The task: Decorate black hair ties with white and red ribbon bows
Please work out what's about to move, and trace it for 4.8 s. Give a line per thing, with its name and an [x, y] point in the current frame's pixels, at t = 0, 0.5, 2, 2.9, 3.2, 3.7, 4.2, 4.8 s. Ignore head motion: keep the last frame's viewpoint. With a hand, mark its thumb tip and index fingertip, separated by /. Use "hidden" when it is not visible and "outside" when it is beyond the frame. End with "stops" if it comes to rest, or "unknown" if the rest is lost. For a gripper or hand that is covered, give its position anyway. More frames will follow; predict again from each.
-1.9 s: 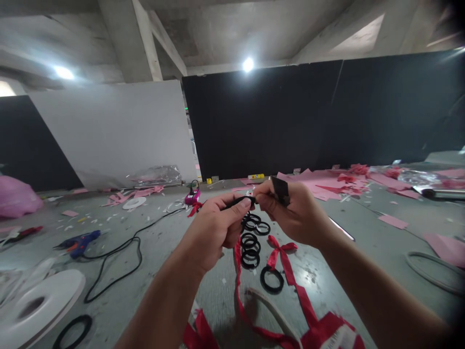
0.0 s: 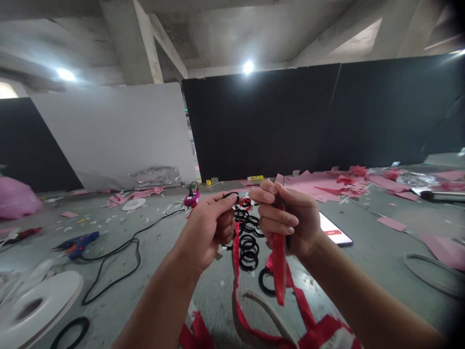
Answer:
black hair tie: [231, 196] [227, 195] [228, 202] [223, 199] [221, 198] [226, 201] [225, 197] [227, 200]
red and black utility knife: [279, 242] [279, 194] [246, 209] [250, 201] [247, 204] [247, 202] [253, 197] [252, 203]
left hand: [238, 195]/[226, 209] [237, 191]/[226, 209] [242, 203]/[232, 215] [235, 202]/[222, 216] [235, 197]/[231, 211] [238, 200]/[245, 201] [233, 195]/[236, 204] [245, 200]/[245, 206]
right hand: [275, 186]/[277, 194] [254, 192]/[256, 201] [247, 213]/[236, 206] [254, 204]/[242, 195] [250, 210]/[238, 206] [250, 207]/[238, 193] [255, 200]/[245, 187] [253, 207]/[236, 195]

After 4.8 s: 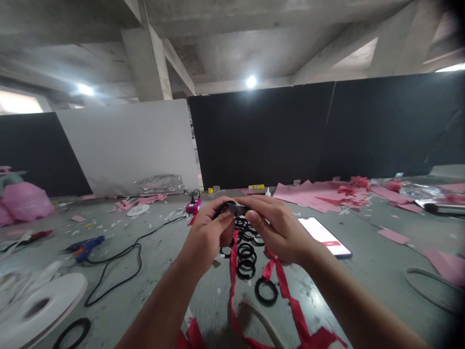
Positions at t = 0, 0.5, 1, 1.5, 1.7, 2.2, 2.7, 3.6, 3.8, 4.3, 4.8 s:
black hair tie: [222, 207] [227, 208] [228, 210] [226, 207] [228, 209] [235, 211] [225, 212] [239, 215] [232, 209] [227, 213] [220, 206]
red and black utility knife: [244, 210] [247, 215] [246, 222] [264, 220] [261, 219] [259, 220] [270, 209] [262, 212] [259, 211] [252, 211] [257, 205]
left hand: [237, 208]/[238, 213] [235, 209]/[236, 216] [236, 213]/[224, 230] [233, 206]/[233, 219] [234, 207]/[237, 219] [237, 204]/[231, 221] [241, 208]/[241, 214] [245, 215]/[241, 202] [239, 209]/[244, 205] [240, 209]/[241, 212] [230, 201]/[234, 206]
right hand: [244, 214]/[231, 203] [244, 219]/[225, 204] [245, 228]/[226, 204] [245, 215]/[239, 213] [247, 216]/[239, 211] [246, 219]/[237, 213] [247, 209]/[240, 213] [246, 206]/[244, 207] [247, 208]/[243, 207] [248, 211]/[246, 210] [245, 209]/[245, 204]

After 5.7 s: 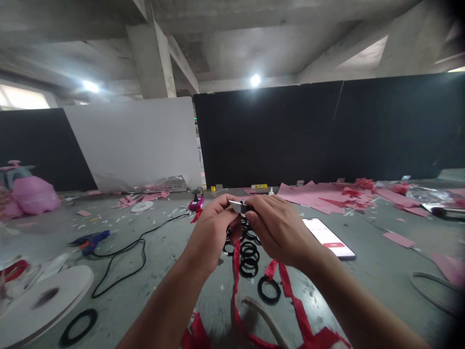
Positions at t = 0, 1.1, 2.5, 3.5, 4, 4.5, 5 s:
black hair tie: [234, 207] [234, 210] [225, 210] [239, 209] [244, 209] [231, 221] [228, 209]
red and black utility knife: [246, 208] [253, 210] [265, 198] [267, 212] [266, 223] [264, 235] [270, 221]
right hand: [246, 214]/[248, 221] [255, 213]/[258, 221] [265, 202]/[272, 214] [255, 212]/[252, 214] [255, 214]/[247, 210] [250, 218]/[247, 210] [252, 213]/[246, 208]

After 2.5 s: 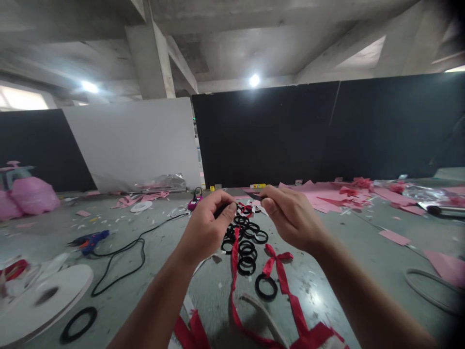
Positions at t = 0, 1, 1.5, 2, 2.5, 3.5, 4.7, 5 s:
black hair tie: [222, 208] [236, 207] [240, 207] [227, 219] [224, 208] [233, 203] [226, 204] [227, 204]
red and black utility knife: [261, 197] [263, 211] [261, 221] [259, 232] [265, 219] [260, 206] [246, 203] [245, 203]
left hand: [237, 205]/[237, 210] [240, 207]/[242, 212] [243, 197]/[244, 213] [235, 200]/[245, 212] [244, 204]/[237, 207] [237, 198]/[236, 211] [236, 203]/[240, 201] [237, 202]/[241, 201]
right hand: [261, 200]/[267, 212] [251, 210]/[248, 212] [251, 212]/[243, 208] [246, 216]/[243, 209] [248, 211]/[243, 207] [243, 210]/[245, 198] [248, 208]/[245, 211] [247, 210]/[245, 215]

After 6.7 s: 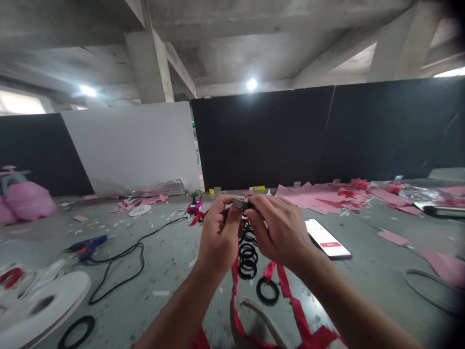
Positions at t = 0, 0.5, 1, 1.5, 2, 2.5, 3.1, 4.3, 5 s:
black hair tie: [228, 207] [222, 203] [229, 206] [225, 205] [231, 207] [227, 206] [229, 206] [275, 302] [250, 319]
red and black utility knife: [246, 206] [250, 203] [248, 204] [250, 203] [249, 205] [250, 203] [250, 202] [292, 311] [273, 348]
left hand: [240, 202]/[243, 206] [235, 201]/[239, 202] [238, 201]/[241, 203] [239, 203]/[242, 206] [241, 203]/[243, 206] [240, 202]/[243, 206] [239, 200]/[242, 206] [268, 278]/[264, 295] [248, 297]/[247, 322]
right hand: [251, 211]/[250, 214] [251, 210]/[250, 213] [251, 209]/[250, 212] [252, 210]/[252, 214] [253, 209]/[252, 215] [253, 209]/[252, 213] [253, 207]/[250, 207] [289, 297]/[277, 298] [266, 320]/[251, 310]

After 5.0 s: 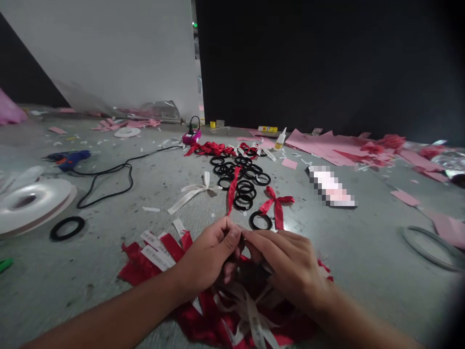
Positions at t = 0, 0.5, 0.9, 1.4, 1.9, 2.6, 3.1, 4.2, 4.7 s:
black hair tie: [240, 244] [239, 247] [231, 240] [230, 246] [226, 235] [239, 239] [239, 240] [233, 240] [233, 238]
red and black utility knife: [262, 270] [257, 277] [259, 278] [262, 281] [250, 240] [249, 249] [252, 248] [251, 239] [252, 237]
left hand: [242, 226]/[236, 245] [244, 228]/[238, 244] [249, 235]/[245, 247] [249, 246]/[248, 252] [235, 218]/[234, 228] [244, 239]/[241, 241] [247, 238]/[243, 242] [239, 229]/[240, 236] [241, 228]/[239, 235]
right hand: [258, 247]/[243, 237] [256, 251]/[245, 243] [261, 254]/[249, 253] [263, 260]/[251, 257] [251, 248]/[247, 242] [251, 257]/[248, 249] [254, 255]/[250, 247] [257, 248]/[256, 245] [258, 245]/[257, 243]

